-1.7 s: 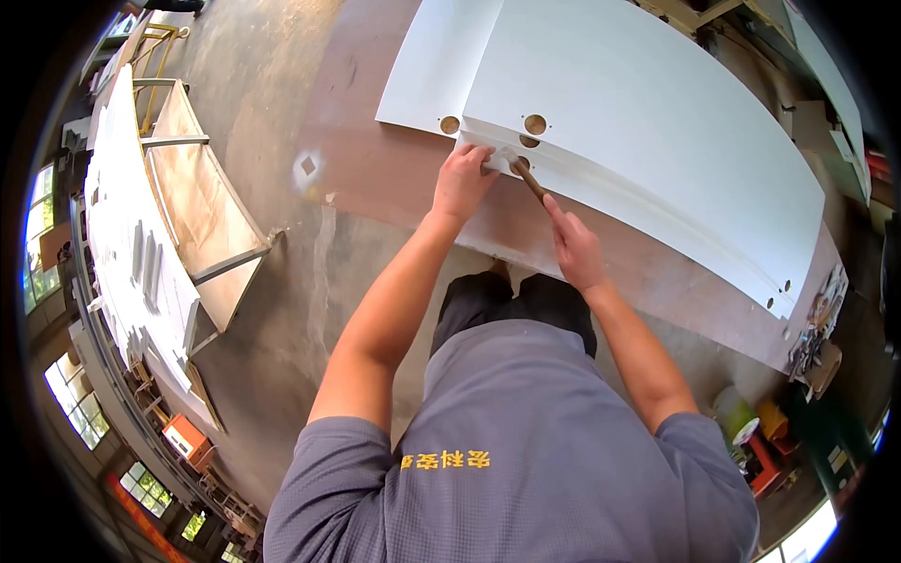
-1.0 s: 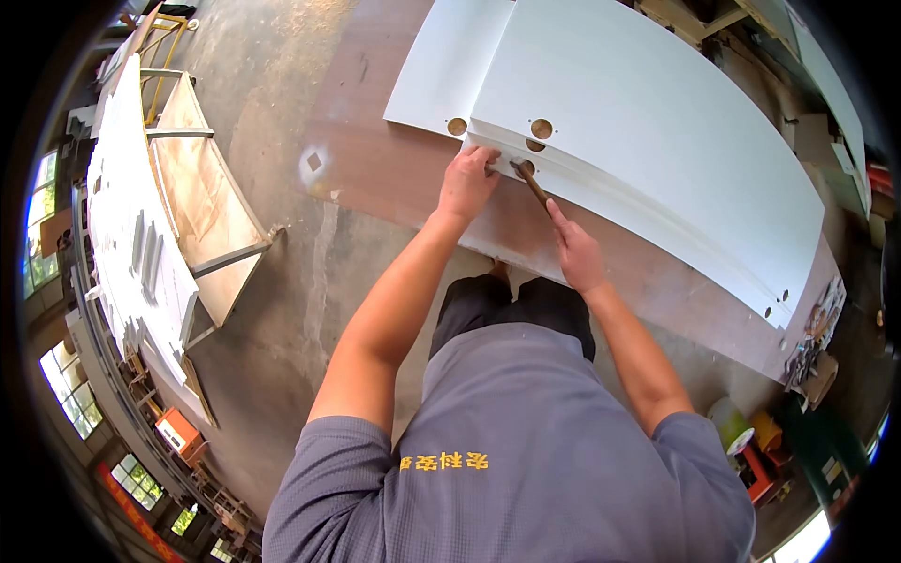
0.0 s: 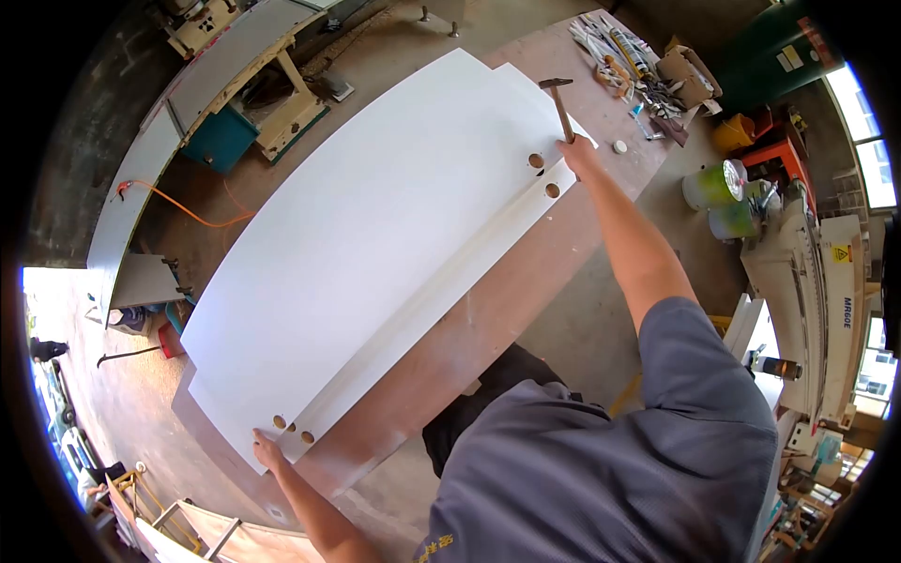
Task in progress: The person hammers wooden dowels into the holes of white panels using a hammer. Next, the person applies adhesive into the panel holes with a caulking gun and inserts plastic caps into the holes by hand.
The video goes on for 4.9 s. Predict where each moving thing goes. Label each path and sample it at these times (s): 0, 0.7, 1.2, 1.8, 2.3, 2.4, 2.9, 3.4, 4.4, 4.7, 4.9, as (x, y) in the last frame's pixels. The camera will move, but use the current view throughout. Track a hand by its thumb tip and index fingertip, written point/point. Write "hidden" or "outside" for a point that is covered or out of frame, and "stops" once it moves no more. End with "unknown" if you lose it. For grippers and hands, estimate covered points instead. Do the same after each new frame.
wooden-handled hammer: (562, 108) (564, 112) (587, 143) (615, 159) (601, 151) (593, 140) (547, 101) (544, 98) (549, 219) (541, 178) (543, 182)
white panel with two holes: (359, 225) (386, 229) (411, 278) (427, 284) (408, 279) (397, 264) (376, 230) (365, 211) (333, 209) stops
white panel with two holes: (429, 287) (441, 287) hidden hidden hidden hidden (402, 275) (399, 242) (438, 270) stops
white panel with two holes: (441, 301) (441, 301) (473, 369) (487, 372) (481, 363) (470, 350) (418, 308) (408, 289) hidden hidden hidden
long white panel with three holes: (528, 99) (528, 99) (528, 99) (528, 99) (528, 99) (528, 99) (528, 99) (528, 99) (528, 99) (395, 294) (387, 302)
left hand: (252, 427)/(261, 438) (254, 432)/(268, 448) (274, 460)/(285, 481) (278, 467)/(288, 470) (278, 462)/(290, 471) (265, 447)/(278, 457) (236, 413)/(247, 433) (224, 345)/(198, 353) (435, 344)/(419, 317) (439, 333)/(413, 308) (429, 327)/(403, 313)
right hand: (557, 142)/(565, 143) (561, 142)/(569, 148) (585, 173)/(593, 179) (604, 187)/(605, 191) (588, 163)/(590, 172) (578, 154)/(583, 162) (533, 117)/(537, 131) (544, 122)/(548, 129) (574, 250)/(572, 238) (571, 205)/(567, 184) (573, 203)/(563, 172)

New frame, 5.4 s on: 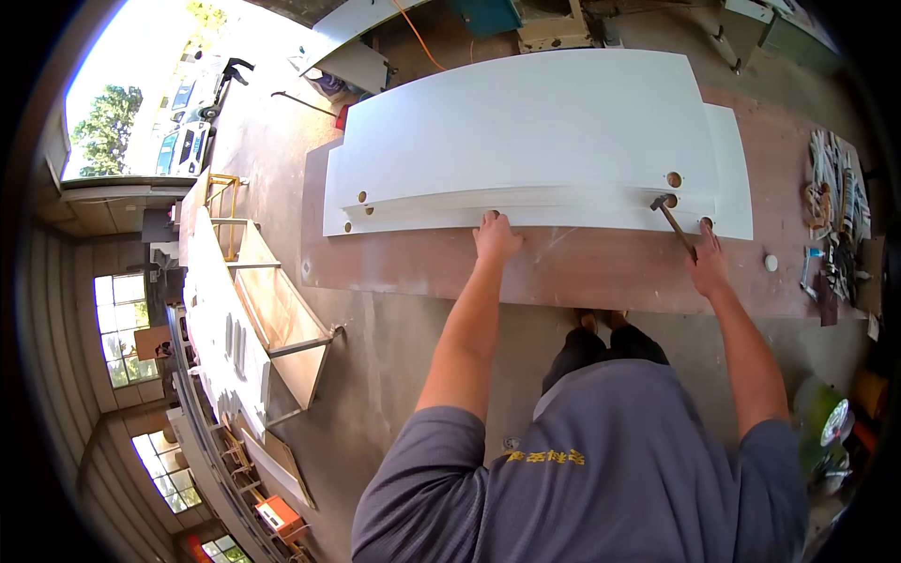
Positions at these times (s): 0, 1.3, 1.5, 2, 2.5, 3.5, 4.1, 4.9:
wooden-handled hammer: (674, 225) (783, 325) (788, 336) (797, 323) (798, 279) (729, 265) (732, 257) (725, 251)
short white strip of plastic dowels: hidden hidden hidden (807, 128) (765, 191) (712, 227) stops
left hand: (518, 238)/(505, 227) (819, 155)/(817, 150) (815, 147)/(809, 139) (810, 141)/(801, 130) (770, 190)/(766, 184) (700, 227)/(694, 229) stops
right hand: (690, 258)/(694, 255) (782, 345)/(779, 351) (787, 355)/(784, 362) (796, 341)/(793, 346) (790, 300)/(785, 303) (725, 305)/(738, 279) (727, 296)/(737, 272) (722, 290)/(732, 267)

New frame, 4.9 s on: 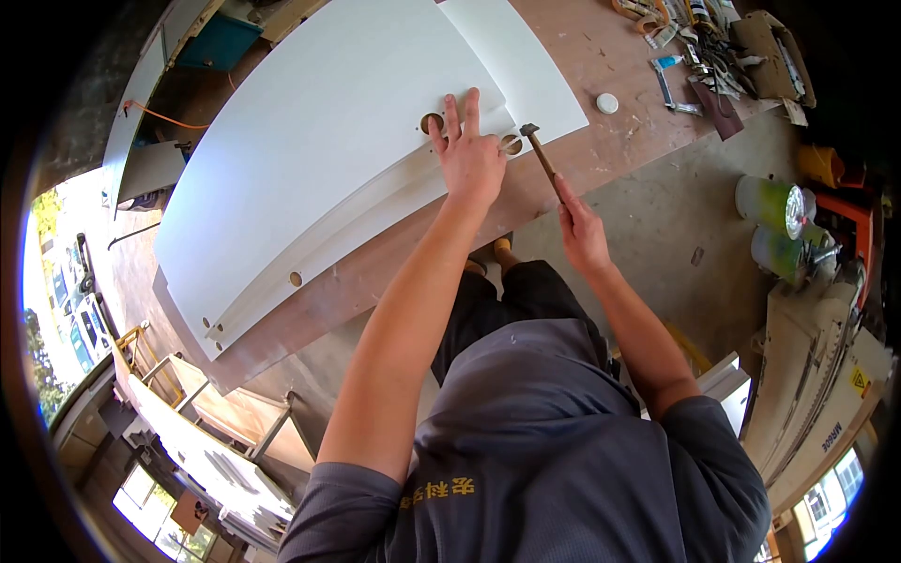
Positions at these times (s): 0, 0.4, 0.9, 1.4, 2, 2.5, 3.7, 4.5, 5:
wooden-handled hammer: (543, 160) (549, 159) (537, 161) (537, 161) (524, 167) (515, 172) (311, 287) stops
short white strip of plastic dowels: (508, 144) (508, 144) (465, 158) (475, 160) (478, 161) (474, 165) (290, 282) (291, 281) (282, 296)
left hand: (497, 153)/(492, 157) (496, 152)/(490, 159) (468, 158)/(464, 166) (471, 156)/(467, 162) (472, 161)/(470, 167) (468, 166)/(466, 173) (288, 286)/(287, 284) (291, 285)/(291, 283) (284, 296)/(283, 295)
right hand: (565, 208)/(563, 175) (564, 211)/(562, 178) (565, 210)/(561, 177) (561, 209)/(555, 176) (546, 219)/(539, 184) (547, 220)/(539, 187) (343, 321)/(320, 302) stops

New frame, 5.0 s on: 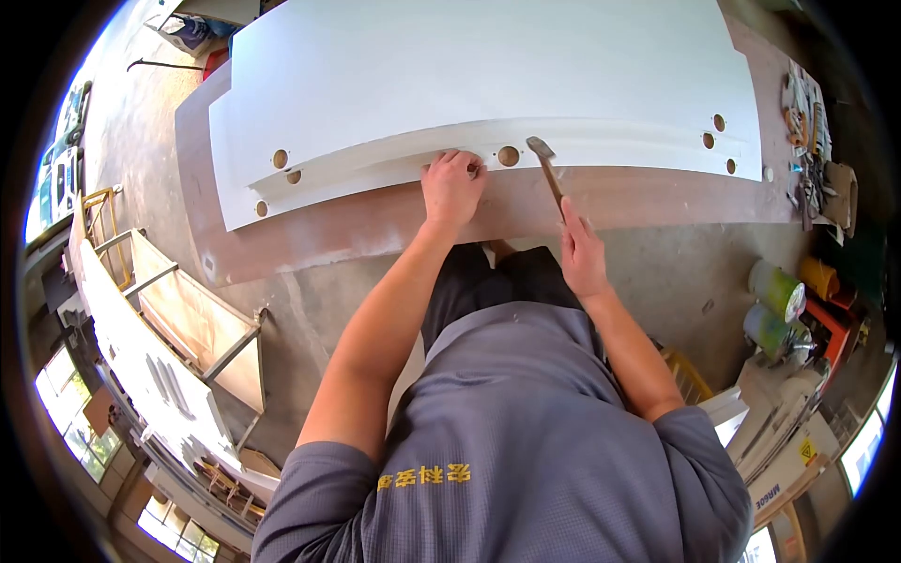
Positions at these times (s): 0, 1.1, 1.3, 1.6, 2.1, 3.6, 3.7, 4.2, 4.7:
wooden-handled hammer: (550, 176) (520, 176) (516, 176) (523, 175) (506, 191) (292, 209) stops
short white strip of plastic dowels: (476, 167) (480, 163) (478, 166) (475, 172) (458, 181) (262, 211) (262, 211) (247, 219) (249, 215)
left hand: (479, 168)/(475, 167) (482, 164)/(478, 163) (480, 169)/(477, 169) (477, 174)/(473, 173) (464, 180)/(460, 178) (268, 210)/(267, 208) (268, 210)/(267, 208) (252, 215)/(252, 211) (254, 214)/(254, 211)
right hand: (564, 231)/(562, 198) (545, 227)/(537, 194) (546, 226)/(538, 194) (545, 226)/(538, 195) (533, 242)/(525, 211) (303, 252)/(286, 229) stops

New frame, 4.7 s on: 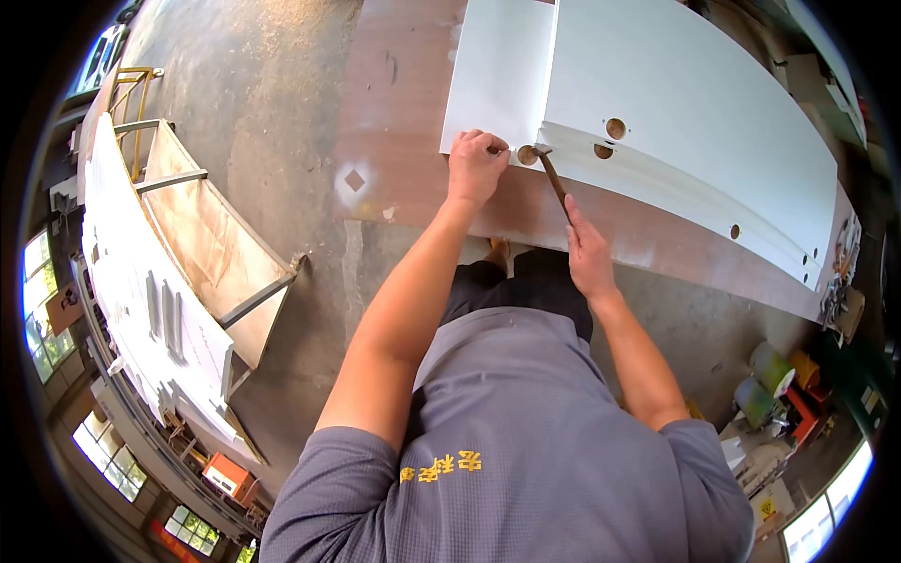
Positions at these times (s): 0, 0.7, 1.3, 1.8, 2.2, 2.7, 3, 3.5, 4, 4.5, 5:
wooden-handled hammer: (552, 175) (547, 168) (536, 171) (573, 198) (713, 317) (793, 341) (810, 297) (823, 267) stops
short white strip of plastic dowels: (500, 151) (502, 150) (487, 145) hidden hidden hidden hidden hidden (825, 266) stops
left hand: (504, 153)/(503, 149) (506, 152)/(505, 149) (497, 150)/(493, 148) (479, 138)/(481, 137) (543, 185)/(540, 196) (794, 344)/(790, 342) (817, 301)/(814, 297) (824, 266)/(827, 255) (840, 270)/(839, 268) (844, 280)/(847, 273) (848, 283)/(847, 268)
right hand: (571, 233)/(570, 199) (560, 224)/(560, 187) (559, 225)/(552, 190) (596, 245)/(603, 213) (699, 339)/(701, 338) (770, 401)/(782, 385) (745, 406)/(745, 402) (757, 403)/(755, 398) (768, 416)/(766, 412) (765, 403)/(761, 400) (764, 412)/(764, 407)

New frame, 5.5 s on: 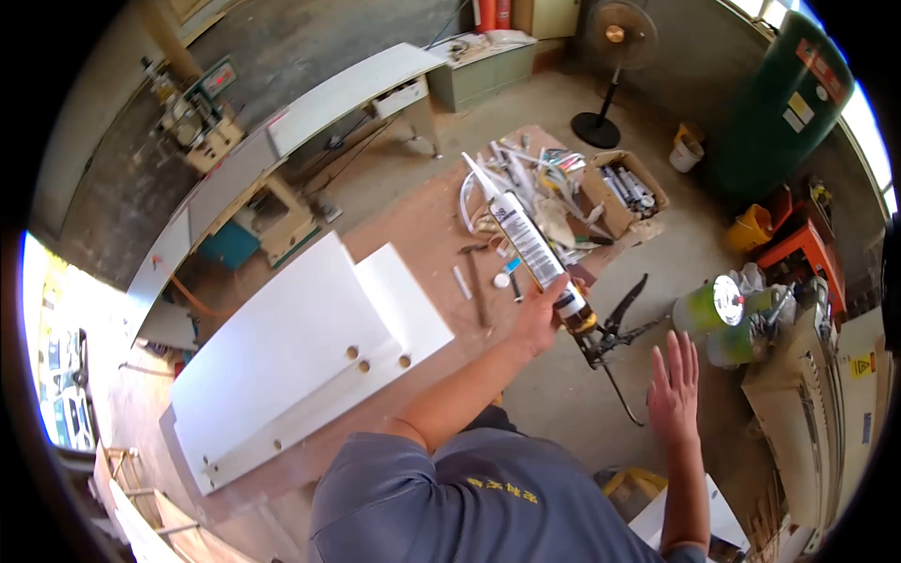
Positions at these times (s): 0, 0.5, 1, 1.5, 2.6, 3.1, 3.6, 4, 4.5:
yellow caulking gun: (546, 270) (423, 406) (387, 402) (487, 349) (373, 266) (377, 254) (384, 259) (370, 259) (357, 255)
left hand: (563, 277)/(565, 273) (396, 397)/(427, 402) (354, 388)/(368, 394) (281, 378)/(273, 364) (225, 486)/(232, 490) (222, 444)/(235, 454) (196, 460)/(195, 461) (196, 453)/(196, 456) (193, 445)/(191, 450)
right hand: (660, 381)/(657, 348) (518, 459)/(499, 430) (406, 493)/(407, 476) (475, 465)/(492, 438) (408, 314)/(401, 300) (404, 310)/(409, 294) (413, 315)/(412, 308) (395, 309)/(399, 298) (386, 303)/(380, 299)

